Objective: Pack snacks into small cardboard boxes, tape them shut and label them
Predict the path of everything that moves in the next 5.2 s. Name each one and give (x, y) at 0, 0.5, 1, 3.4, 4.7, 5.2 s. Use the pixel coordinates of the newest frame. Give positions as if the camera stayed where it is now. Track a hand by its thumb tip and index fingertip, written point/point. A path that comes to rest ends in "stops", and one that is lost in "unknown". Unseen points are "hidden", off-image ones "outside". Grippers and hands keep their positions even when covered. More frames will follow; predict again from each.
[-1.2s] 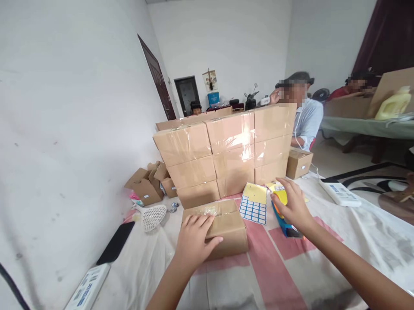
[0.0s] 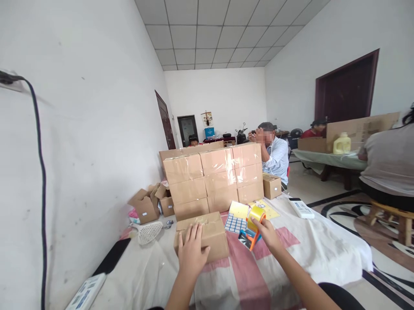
tape dispenser with yellow roll: (253, 226) (247, 238) (251, 246) hidden (268, 237) (270, 237)
left hand: (203, 247)/(203, 225) (231, 249)/(235, 253) (245, 265)/(243, 258) (263, 280)/(262, 300) unknown
right hand: (251, 217)/(247, 222) (246, 226)/(241, 227) (249, 232)/(245, 232) unknown

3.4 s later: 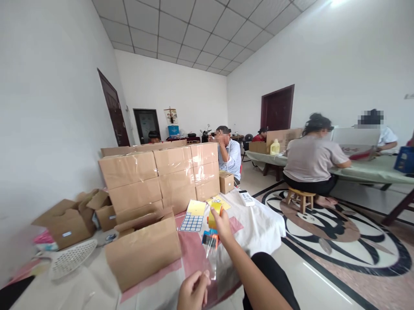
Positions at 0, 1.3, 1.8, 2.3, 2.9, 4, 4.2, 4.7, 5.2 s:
tape dispenser with yellow roll: hidden (217, 229) (219, 228) (223, 225) (209, 239) (210, 241) stops

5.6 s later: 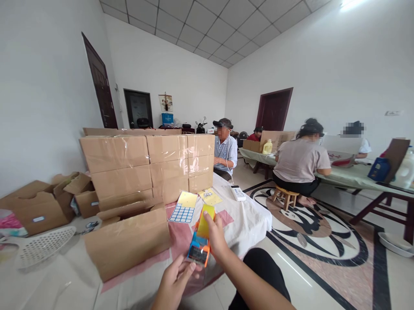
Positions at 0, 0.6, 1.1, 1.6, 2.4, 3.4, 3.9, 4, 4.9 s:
tape dispenser with yellow roll: (202, 235) (200, 235) (194, 232) (195, 224) (201, 218) (182, 222) stops
strip of clear tape: hidden hidden hidden (167, 269) (149, 268) (146, 244) (144, 208) (141, 214) (146, 213)
left hand: (195, 260)/(198, 259) (193, 258)/(195, 263) (186, 257)/(187, 261) (167, 259)/(169, 254) (144, 263)/(141, 252) (115, 222)/(118, 201) (125, 238)/(127, 227) stops
right hand: (205, 211)/(204, 214) (201, 212)/(200, 216) (195, 211)/(194, 215) (198, 202)/(195, 207) (196, 208)/(204, 204) (153, 240)/(154, 250) (144, 205)/(154, 210) (141, 213)/(150, 213) (152, 213)/(155, 214)

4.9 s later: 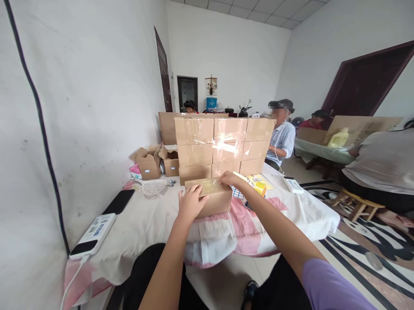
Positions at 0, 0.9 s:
right hand: (220, 183)/(222, 184) (216, 200)/(214, 183)

